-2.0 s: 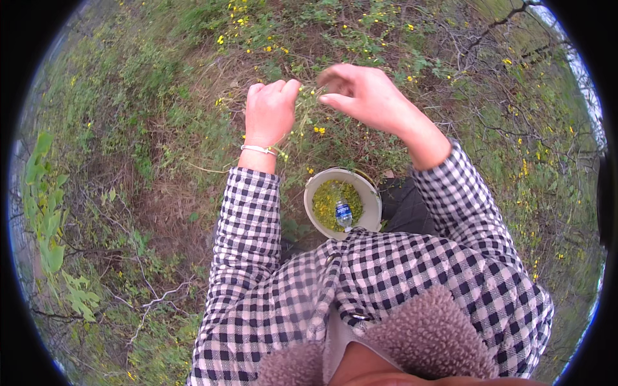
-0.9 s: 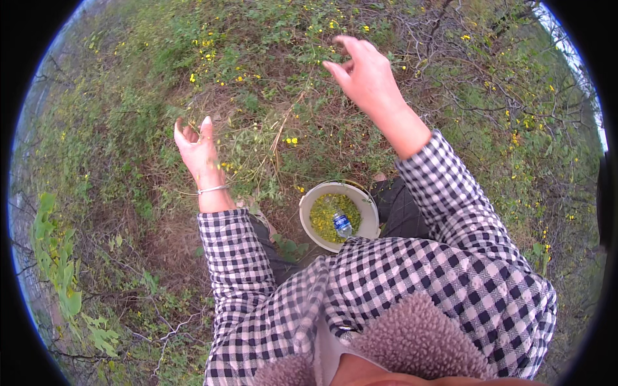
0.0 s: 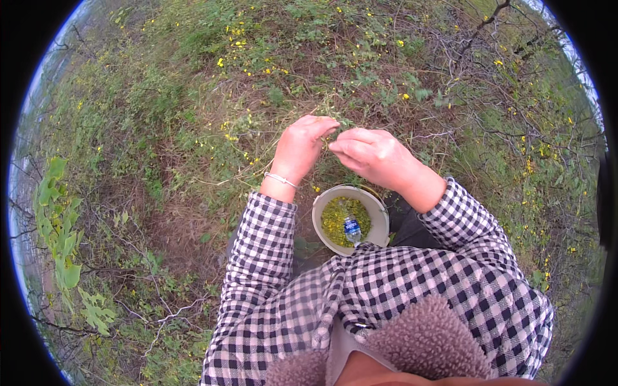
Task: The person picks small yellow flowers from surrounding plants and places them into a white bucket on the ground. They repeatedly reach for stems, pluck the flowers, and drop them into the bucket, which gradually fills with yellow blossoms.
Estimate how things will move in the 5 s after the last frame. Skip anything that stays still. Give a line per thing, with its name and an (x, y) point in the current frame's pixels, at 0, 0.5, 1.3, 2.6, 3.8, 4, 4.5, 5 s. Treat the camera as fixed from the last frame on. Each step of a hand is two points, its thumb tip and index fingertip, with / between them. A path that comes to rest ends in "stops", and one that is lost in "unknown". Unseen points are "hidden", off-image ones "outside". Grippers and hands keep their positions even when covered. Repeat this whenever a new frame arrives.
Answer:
bunch of thin stems with yellow flowers: (319, 127) (284, 129) (268, 171) (278, 117) (304, 121) stops
left hand: (326, 136)/(335, 124) (328, 135)/(332, 128) (319, 192)/(325, 192) (280, 105)/(288, 105) (302, 113)/(303, 116) stops
right hand: (343, 159)/(340, 151) (282, 138)/(274, 135) (234, 80)/(226, 75) (294, 119)/(280, 105) (322, 117)/(317, 123) (315, 129)/(312, 129) (322, 120)/(319, 123) (321, 129)/(319, 138)

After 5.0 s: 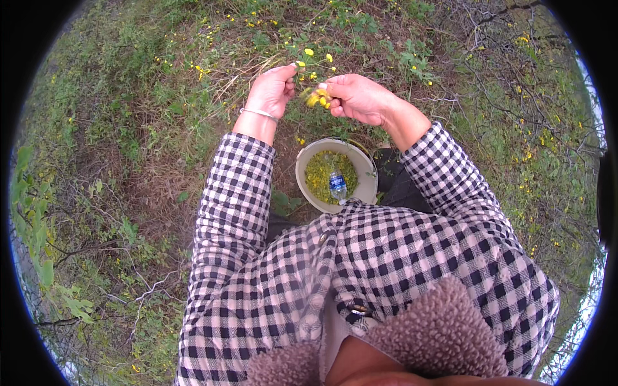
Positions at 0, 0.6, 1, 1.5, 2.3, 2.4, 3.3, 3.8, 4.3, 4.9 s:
bunch of thin stems with yellow flowers: (297, 71) (292, 70) (291, 68) (288, 67) (282, 65) (280, 63) (314, 31) (286, 33) (258, 38) (246, 55)
left hand: (293, 65)/(295, 68) (284, 64)/(287, 67) (287, 64)/(293, 64) (284, 61)/(288, 63) (277, 60)/(281, 62) (276, 59)/(282, 61) (314, 31)/(322, 33) (296, 28)/(298, 35) (273, 35)/(273, 43) (261, 59)/(264, 61)
right hand: (319, 86)/(316, 97) (340, 149)/(342, 153) (321, 93)/(320, 91) (321, 84)/(308, 90) (312, 160)/(320, 167) (318, 162)/(327, 161) (360, 58)/(346, 47) (358, 141)/(345, 131) (331, 200)/(323, 193) (333, 229)/(335, 222)

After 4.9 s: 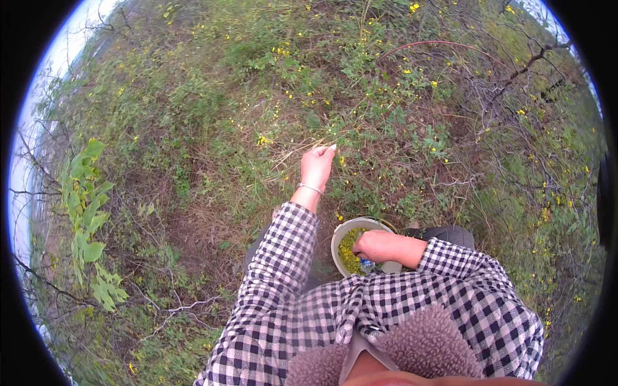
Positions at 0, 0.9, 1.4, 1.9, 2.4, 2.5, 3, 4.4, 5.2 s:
white bucket: (366, 249) (370, 254) (356, 276) (448, 158) stops
bunch of thin stems with yellow flowers: (323, 143) (457, 94) stops
small green leafy sprig: hidden hidden hidden hidden hidden hidden hidden (331, 145) (392, 152)
left hand: (333, 147)/(333, 149) (345, 247)/(354, 245) (270, 313)/(277, 313) (261, 304)/(267, 301) (288, 271)/(296, 270) (303, 251)/(312, 254) (271, 140)/(290, 159) (340, 156)/(341, 154) (380, 147)/(393, 148)
right hand: (361, 255)/(362, 253) (334, 248)/(330, 244) (337, 251)/(337, 248) (268, 243)/(266, 239) (289, 230)/(283, 225) (311, 209)/(304, 203) (401, 117)/(394, 110) (372, 162)/(364, 157) (395, 152)/(391, 148)

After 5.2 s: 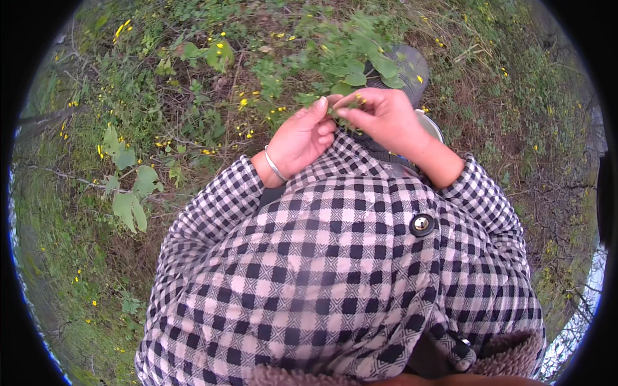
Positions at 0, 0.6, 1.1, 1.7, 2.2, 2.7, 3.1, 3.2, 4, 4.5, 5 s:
small green leafy sprig: (340, 108) (346, 113) (339, 108) (337, 100) (349, 131) (350, 140) (357, 126) (357, 126) hidden hidden hidden
long leafy branch with yellow flowers: (251, 114) (251, 114) (251, 114) (251, 114) (251, 114) (251, 114) (251, 114) (251, 114) (311, 109) (369, 90) (414, 47)
left hand: (321, 99)/(342, 103) (331, 105)/(335, 102) (322, 100)/(331, 100) (323, 97)/(331, 97) (343, 124)/(344, 125) (341, 135)/(341, 131) (314, 131)/(320, 136) (273, 121)/(283, 130) (301, 117)/(311, 120) (346, 99)/(357, 106) (398, 64)/(395, 52)
right hand: (343, 111)/(337, 103) (356, 124)/(346, 102) (369, 98)/(358, 98) (384, 95)/(377, 91) (427, 127)/(425, 122) (305, 127)/(312, 120) (321, 101)/(329, 107) (334, 92)/(344, 101) (343, 94)/(349, 93) (388, 85)/(373, 66) (430, 60)/(420, 50)

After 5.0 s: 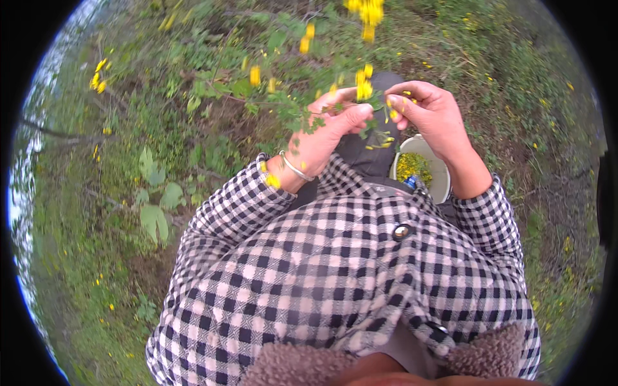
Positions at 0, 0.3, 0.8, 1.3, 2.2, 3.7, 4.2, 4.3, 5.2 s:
long leafy branch with yellow flowers: (348, 104) (435, 63) (441, 89) (478, 108) (462, 106) (489, 101) (464, 91) (464, 92) (526, 60)
left hand: (363, 107)/(366, 96) (398, 70)/(403, 75) (410, 83)/(410, 87) (433, 106)/(431, 110) (432, 102)/(430, 107) (443, 122)/(446, 108) (431, 93)/(434, 101) (430, 94)/(434, 102) (481, 83)/(484, 96)
right hand: (391, 99)/(385, 92) (433, 81)/(424, 75) (469, 134)/(464, 130) (453, 124)/(453, 109) (431, 121)/(424, 137) (471, 101)/(466, 97) (475, 121)/(468, 118) (472, 139)/(466, 132) (490, 72)/(489, 64)

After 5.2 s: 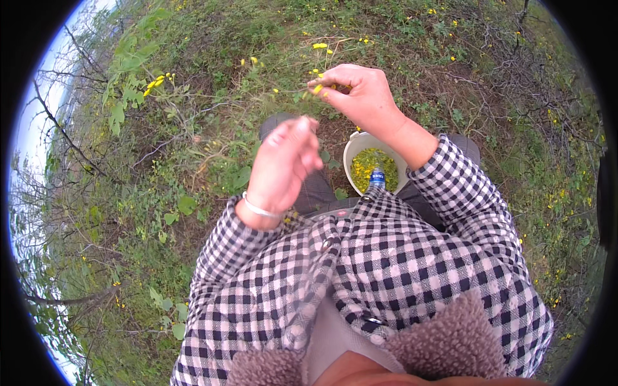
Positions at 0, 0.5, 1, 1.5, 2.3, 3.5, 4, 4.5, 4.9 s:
long leafy branch with yellow flowers: (285, 92) (290, 116) (285, 130) (288, 126) (288, 123) (239, 124) (256, 130) (261, 135) (267, 143)
left hand: (298, 121)/(316, 124) (288, 115)/(291, 115) (285, 125)/(287, 125) (290, 122)/(292, 123) (285, 119)/(288, 121) (246, 134)/(255, 114) (250, 132)/(256, 125) (267, 132)/(271, 128) (284, 138)/(287, 135)
right hand: (317, 93)/(316, 84) (335, 121)/(323, 74) (348, 101)/(344, 99) (341, 119)/(335, 119) (336, 123)/(332, 120) (260, 99)/(255, 97) (278, 123)/(264, 114) (322, 124)/(320, 121) (306, 124)/(309, 119)

